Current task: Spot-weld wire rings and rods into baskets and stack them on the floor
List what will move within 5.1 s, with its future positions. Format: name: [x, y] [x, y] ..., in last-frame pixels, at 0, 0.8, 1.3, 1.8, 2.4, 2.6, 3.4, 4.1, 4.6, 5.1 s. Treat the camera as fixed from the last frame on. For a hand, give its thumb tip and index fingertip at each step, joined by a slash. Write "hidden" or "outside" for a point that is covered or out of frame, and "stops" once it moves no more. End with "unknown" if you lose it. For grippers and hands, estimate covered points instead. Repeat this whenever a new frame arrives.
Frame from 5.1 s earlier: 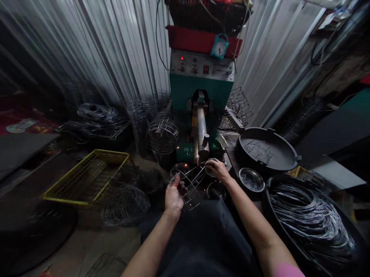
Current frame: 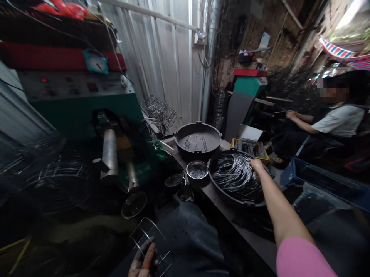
round wire basket: [151, 246] [112, 261] [105, 262] [109, 261] [92, 262] [92, 261] [114, 215] [117, 208] [115, 210] [120, 211]
bent wire handle rods: [240, 164] [141, 222] [137, 230] [133, 241] [145, 211] [142, 201] [136, 194] [137, 187] [136, 188] [144, 184]
left hand: [155, 247]/[152, 241] [80, 258]/[116, 234] [99, 247]/[111, 235] [107, 251]/[112, 245] [106, 261]/[108, 248] [98, 257]/[103, 244] [117, 210]/[119, 205] [119, 203]/[120, 198] stops
right hand: [248, 159]/[248, 163] [166, 207]/[164, 204] [153, 216]/[153, 218] [136, 246]/[124, 249] [160, 196]/[157, 197] [152, 191]/[152, 190] [143, 185]/[143, 186] [142, 180]/[142, 182] [140, 181]/[141, 181] [139, 206]/[132, 207]

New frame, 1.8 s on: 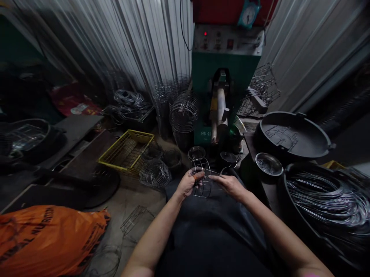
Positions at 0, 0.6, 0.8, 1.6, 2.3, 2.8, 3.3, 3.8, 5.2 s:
round wire basket: [202, 178] [195, 171] [196, 170] [208, 154] stops
bent wire handle rods: [215, 178] [226, 167] [228, 159] [223, 151] [224, 147] [224, 147] [231, 148] [227, 147] [225, 146]
left hand: [204, 172]/[203, 170] [203, 176]/[202, 171] [201, 171]/[200, 166] [212, 153]/[210, 150] [213, 149]/[211, 147] [213, 148]/[211, 146] [214, 148]/[212, 146] [213, 145]/[211, 145] [212, 141]/[210, 142]
right hand: [216, 183]/[208, 178] [243, 165]/[239, 164] [240, 158]/[237, 156] [229, 148]/[227, 149] [229, 144]/[227, 145] [229, 144]/[227, 144] [221, 161]/[216, 157] [231, 152]/[229, 151] [228, 145]/[227, 146]

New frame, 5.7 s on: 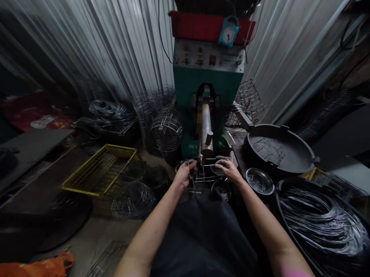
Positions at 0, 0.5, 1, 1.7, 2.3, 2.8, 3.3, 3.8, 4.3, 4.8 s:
round wire basket: [196, 177] [195, 176] [183, 202] [175, 218] [178, 220] [188, 200] [193, 185] [197, 177] [201, 176] [202, 176]
bent wire handle rods: [212, 166] [212, 165] [212, 174] [203, 199] [199, 209] [207, 190] [208, 176] [211, 169] [213, 167] [214, 166]
left hand: [198, 162]/[196, 162] [198, 161]/[196, 162] [175, 180]/[182, 181] [180, 223]/[180, 206] [182, 216]/[182, 203] [192, 196]/[191, 185] [196, 181]/[194, 175] [198, 169]/[196, 165] [199, 166]/[198, 163] [197, 166]/[198, 163]
right hand: [215, 165]/[215, 166] [217, 165]/[217, 164] [230, 189]/[228, 188] [219, 200]/[217, 187] [204, 205]/[201, 204] [208, 188]/[210, 189] [208, 175]/[210, 177] [209, 165]/[212, 168] [209, 163]/[212, 165] [212, 164]/[214, 163]

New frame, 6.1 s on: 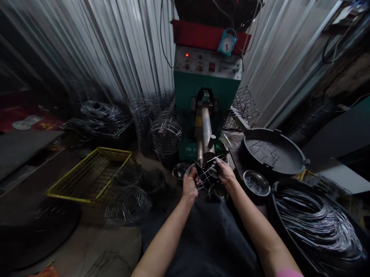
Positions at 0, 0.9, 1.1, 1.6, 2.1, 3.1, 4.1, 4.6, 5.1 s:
round wire basket: [205, 177] [204, 175] [204, 175] [188, 214] [187, 216] [191, 227] [194, 233] [195, 251] [192, 269]
bent wire handle rods: [216, 163] [213, 161] [214, 161] [211, 188] [192, 199] [195, 197] [199, 208] [192, 208] [195, 184]
left hand: [197, 167]/[195, 169] [196, 162]/[194, 167] [194, 163]/[194, 169] [171, 200]/[171, 207] [156, 209]/[165, 208] [162, 198]/[162, 192] [177, 220]/[174, 210] [174, 221]/[169, 202] [183, 188]/[189, 181]
right hand: [215, 159]/[215, 159] [212, 156]/[213, 156] [215, 158]/[214, 157] [225, 199]/[228, 185] [191, 194]/[189, 199] [193, 190]/[192, 195] [195, 192]/[195, 193] [201, 221]/[192, 204] [207, 191]/[203, 183]

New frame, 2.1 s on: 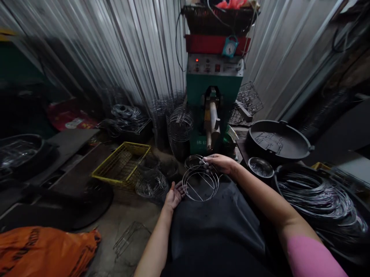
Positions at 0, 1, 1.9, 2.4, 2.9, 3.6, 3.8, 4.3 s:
round wire basket: [200, 183] [204, 185] [205, 196] [207, 198] [204, 212] [201, 220] [204, 218] [210, 207]
bent wire handle rods: [203, 163] [206, 165] [209, 175] [204, 172] [206, 157] [201, 167] [204, 164] [210, 155]
left hand: [175, 182]/[182, 182] [180, 172]/[180, 169] [192, 189]/[189, 184] [191, 184]/[186, 173] [197, 160]/[201, 156] [195, 170]/[197, 167] [197, 168]/[201, 164] [201, 160]/[208, 155]
right hand: [203, 159]/[202, 164] [205, 160]/[204, 164] [206, 163]/[206, 164] [210, 180]/[204, 170] [215, 162]/[212, 157] [209, 168]/[207, 170] [211, 166]/[209, 167] [217, 159]/[213, 157]

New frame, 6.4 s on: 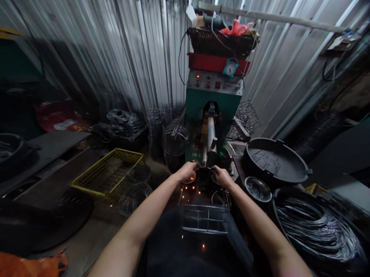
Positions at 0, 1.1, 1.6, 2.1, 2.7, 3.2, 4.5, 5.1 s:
round wire basket: [205, 219] [192, 219] [201, 210] [201, 207] [202, 210] [199, 217] [203, 232] [205, 231]
bent wire handle rods: [205, 168] [200, 188] [196, 189] [196, 187] [199, 193] [203, 201] [210, 219] [213, 215]
dark pliers: hidden hidden hidden hidden outside [217, 221] [224, 227] [221, 227]
left hand: [198, 170]/[201, 169] [198, 193]/[199, 191] [203, 196]/[201, 188] [201, 202]/[198, 192] [203, 207]/[202, 198] [199, 220]/[201, 215] [205, 236]/[210, 225] [206, 236]/[210, 227]
right hand: [212, 170]/[210, 171] [250, 217]/[248, 209] [292, 260]/[289, 256] outside outside [216, 234]/[210, 227] [226, 240]/[220, 235] [221, 237]/[216, 236]

